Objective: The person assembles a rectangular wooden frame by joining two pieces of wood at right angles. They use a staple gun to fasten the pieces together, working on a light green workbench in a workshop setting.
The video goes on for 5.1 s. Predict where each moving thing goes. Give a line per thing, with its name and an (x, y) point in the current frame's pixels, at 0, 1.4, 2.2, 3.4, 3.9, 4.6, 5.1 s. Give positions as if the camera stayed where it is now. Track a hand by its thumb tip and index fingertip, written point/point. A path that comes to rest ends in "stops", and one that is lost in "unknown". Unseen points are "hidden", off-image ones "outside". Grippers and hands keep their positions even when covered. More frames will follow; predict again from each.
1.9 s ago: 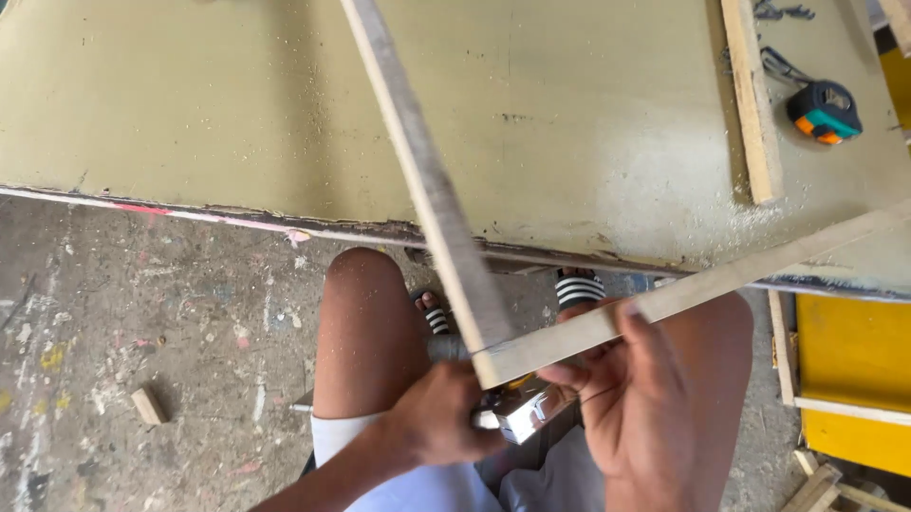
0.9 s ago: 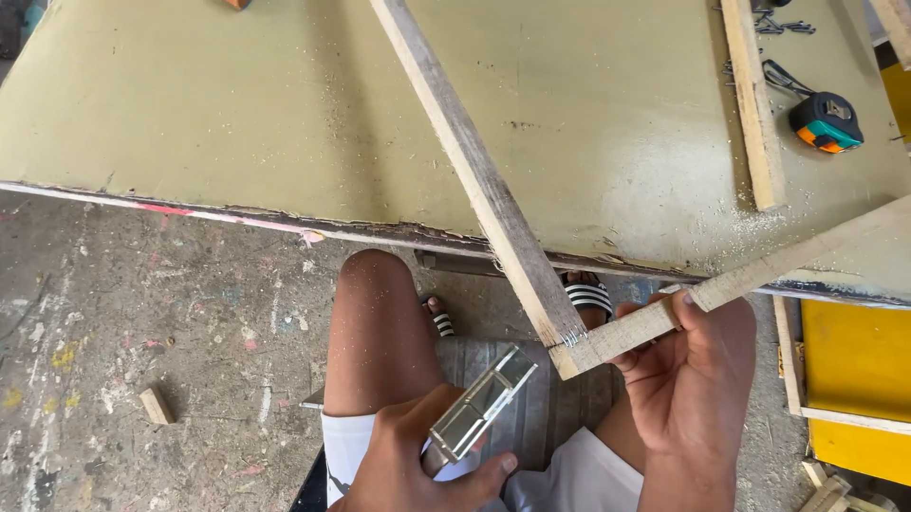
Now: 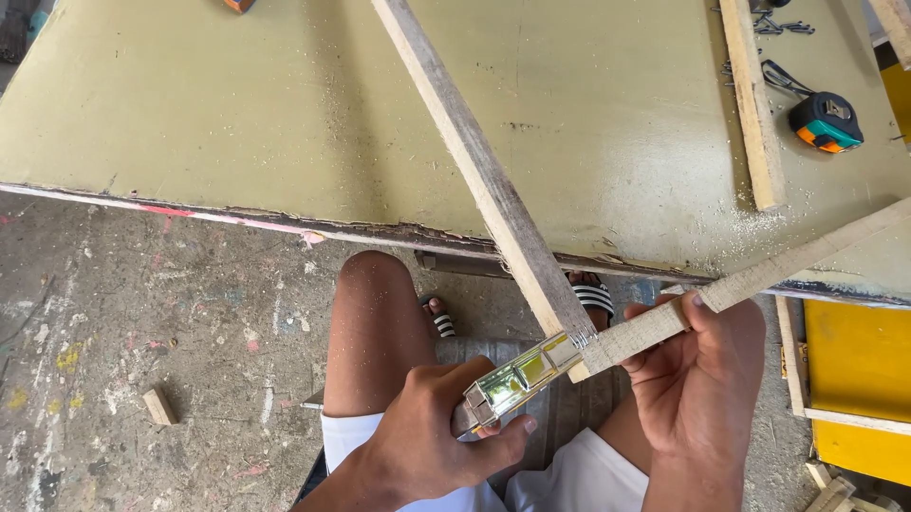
metal staple gun with yellow grip: (515, 381) (513, 383) (480, 391) (508, 389) (508, 385) (516, 381) (516, 381)
left hand: (524, 421)/(483, 415) (523, 402)/(486, 399) (496, 463)/(482, 434) (471, 437)/(487, 437) (465, 434)/(497, 431) (492, 422)/(498, 424) (541, 424)/(489, 413)
right hand: (693, 296)/(684, 295) (687, 295)/(677, 299) (694, 293)/(687, 292) (690, 293)/(686, 288) (691, 292)/(695, 279) (695, 292)/(700, 276) (687, 293)/(686, 284)

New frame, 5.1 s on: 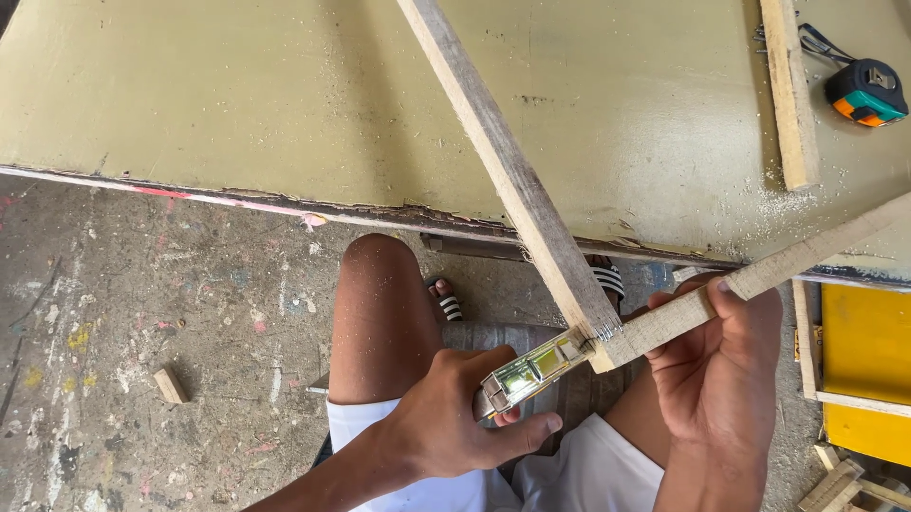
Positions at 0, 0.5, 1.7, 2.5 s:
metal staple gun with yellow grip: (530, 375) (544, 388) (527, 384) (530, 379)
left hand: (555, 421)/(501, 409) (560, 442)/(511, 418) (540, 438)/(502, 427) (541, 428)/(502, 420)

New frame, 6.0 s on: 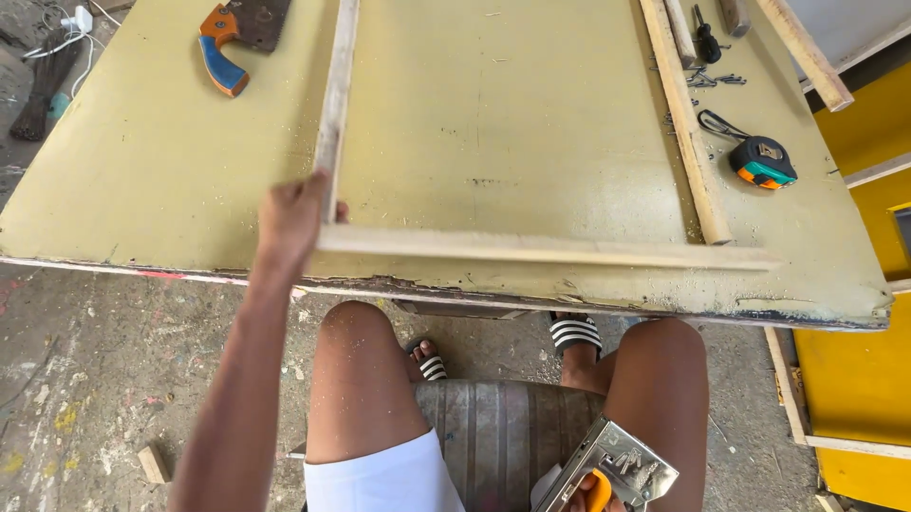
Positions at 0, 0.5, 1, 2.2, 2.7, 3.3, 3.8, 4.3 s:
L-shaped wooden frame section: (498, 247) (436, 246) (405, 239) (393, 241) (385, 234) (387, 228) (391, 228) (380, 253)
long straight wooden strip: (679, 102) (679, 102) (679, 102) (677, 97) (644, 118) (642, 128) (646, 131) (662, 147)
left hand: (322, 177)/(346, 210) (272, 199)/(252, 180) (455, 260)/(450, 230) (551, 293)/(530, 253) (614, 286)/(597, 262) (604, 277)/(586, 257) (601, 281)/(583, 262) (575, 336)/(558, 306)

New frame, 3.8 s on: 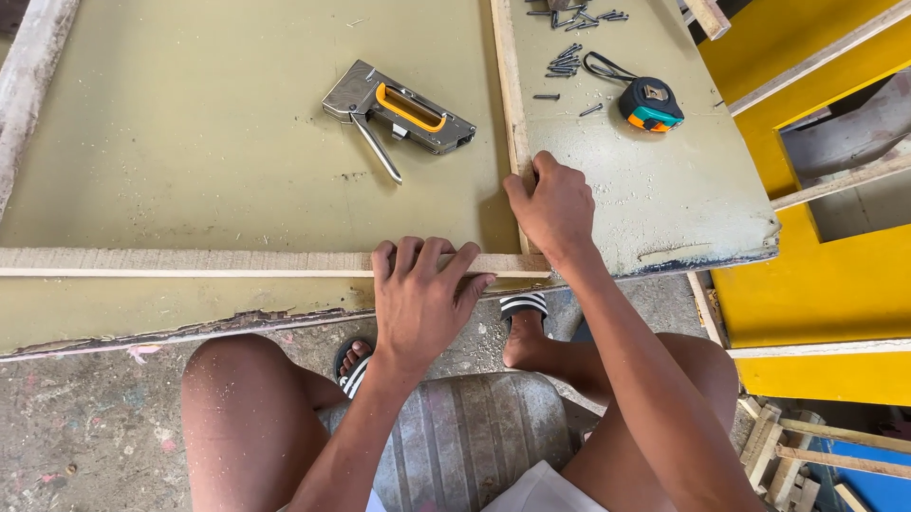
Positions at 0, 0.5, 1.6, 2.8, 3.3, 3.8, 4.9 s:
L-shaped wooden frame section: (221, 263) (198, 305) outside hidden hidden outside (36, 506)
long straight wooden strip: (511, 92) (519, 115) (423, 362) (412, 334) (471, 313) (434, 350) (443, 365)
left hand: (492, 273)/(470, 255) (467, 347)/(443, 316) outside unknown
right hand: (517, 180)/(537, 195) (524, 206)/(540, 220) outside (395, 462)/(400, 425) (405, 507)/(412, 462) (411, 461)/(419, 429) (420, 463)/(436, 416)

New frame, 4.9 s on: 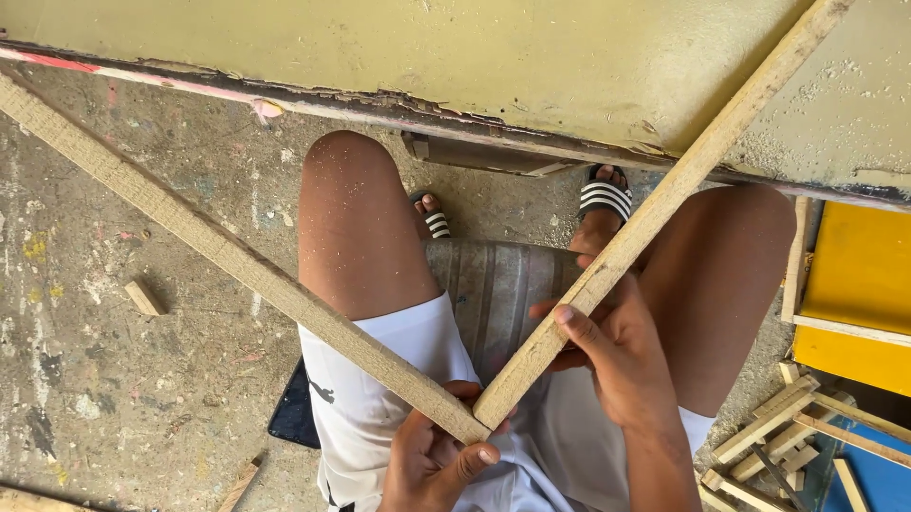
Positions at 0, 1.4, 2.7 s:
long straight wooden strip: (669, 195) (657, 205) (653, 209)

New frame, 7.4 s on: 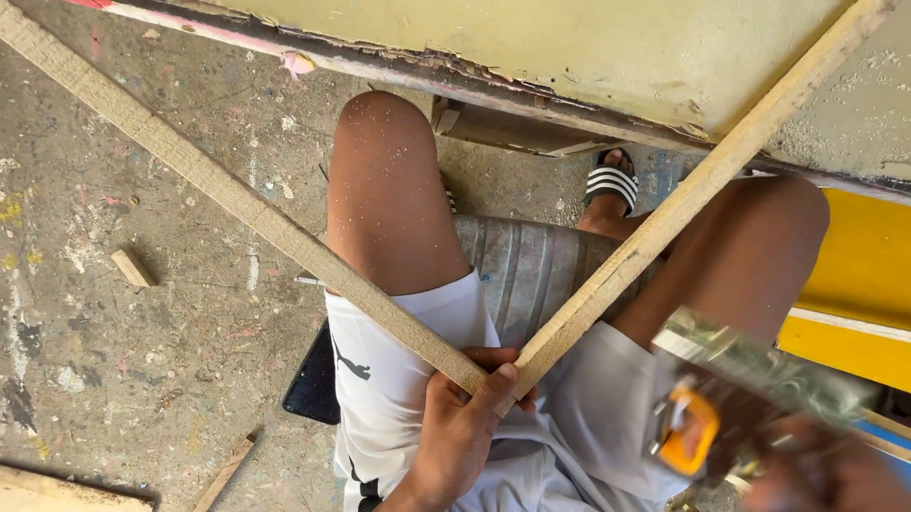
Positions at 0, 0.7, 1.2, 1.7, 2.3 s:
metal staple gun with yellow grip: (740, 391) (587, 444) (576, 447) (559, 447) (550, 446)
L-shaped wooden frame section: (192, 165) (204, 178) (208, 181) (208, 181) (221, 192)
long straight wooden strip: (703, 182) (702, 181) (686, 187) (681, 190) (674, 201)
left hand: (510, 369)/(515, 358) (509, 376)/(503, 364) (508, 375)/(496, 366) stops
right hand: (753, 406)/(705, 436) (590, 477)/(608, 432) (592, 494)/(597, 436) (584, 490)/(584, 434) (563, 485)/(568, 454)

